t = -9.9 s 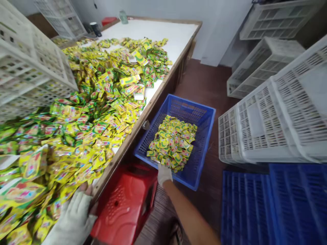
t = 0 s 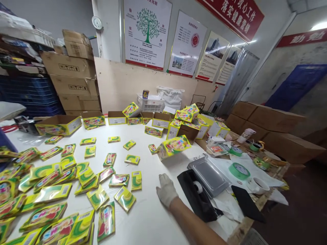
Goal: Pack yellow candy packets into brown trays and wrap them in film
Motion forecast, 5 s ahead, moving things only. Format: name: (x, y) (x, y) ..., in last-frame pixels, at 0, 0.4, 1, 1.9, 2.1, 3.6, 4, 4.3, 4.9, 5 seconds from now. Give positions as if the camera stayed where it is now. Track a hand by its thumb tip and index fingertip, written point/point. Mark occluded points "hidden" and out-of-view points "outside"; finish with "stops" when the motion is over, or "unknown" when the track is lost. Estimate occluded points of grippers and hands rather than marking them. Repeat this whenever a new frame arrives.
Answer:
brown cardboard tray: (174, 146) (169, 161) outside outside stops
right hand: (159, 184)/(161, 173) (167, 176)/(168, 170) outside outside/(122, 244) outside/(108, 244) outside outside outside outside outside

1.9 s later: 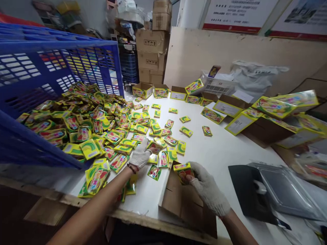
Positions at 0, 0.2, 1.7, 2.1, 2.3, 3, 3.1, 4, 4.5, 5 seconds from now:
brown cardboard tray: (187, 201) (187, 201) (187, 201) (187, 201) (187, 201) (187, 201) (187, 201) (191, 193) (190, 194) (189, 191)
stack of yellow candy packets: (183, 171) (173, 165) (184, 183) (182, 188) (180, 188) (190, 189) (188, 201) (181, 196) (176, 193) (175, 192)
left hand: (153, 149)/(154, 145) (164, 160)/(166, 158) (172, 162)/(168, 167) (165, 159)/(160, 152) (165, 159)/(166, 158) (154, 166)/(151, 165) (172, 166)/(165, 170) (168, 181)/(168, 175) stops
right hand: (186, 172)/(183, 167) (179, 168)/(176, 162) (192, 194)/(187, 180) (184, 198)/(183, 183) (183, 196)/(180, 177) (198, 205)/(191, 173) (195, 209)/(188, 180) (186, 200)/(186, 192) (181, 181)/(179, 179) (182, 172)/(179, 168)

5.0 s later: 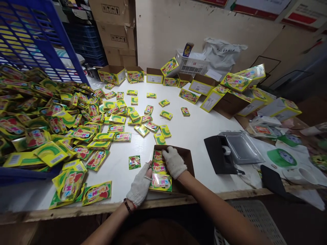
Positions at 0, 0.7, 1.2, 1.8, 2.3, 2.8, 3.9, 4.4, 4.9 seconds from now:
brown cardboard tray: (172, 170) (172, 173) (170, 178) stops
stack of yellow candy packets: (161, 174) (161, 174) (161, 177) (157, 184) stops
yellow candy packet: (97, 193) (97, 193) (102, 195) (153, 168) (160, 161) (163, 155) (156, 165) (156, 165) hidden
yellow candy packet: (72, 186) (72, 186) (72, 186) (72, 186) (72, 186) (72, 186) (72, 186) (110, 179) (135, 187)
yellow candy packet: hidden hidden hidden hidden hidden hidden (52, 182) (52, 182) (93, 165)
left hand: (151, 168)/(152, 161) (153, 174)/(153, 164) (98, 194)/(102, 188) (152, 163)/(152, 160) (152, 159)/(152, 151) (148, 161)/(144, 152) (136, 169)/(132, 158) (112, 188)/(96, 178) (96, 174)/(96, 166)
right hand: (165, 155)/(162, 152) (166, 181)/(165, 177) (171, 183)/(170, 178) (165, 162)/(162, 160) (170, 154)/(169, 151) (169, 157)/(164, 147) (162, 167)/(168, 160) (130, 182)/(132, 168) (143, 181)/(137, 178)

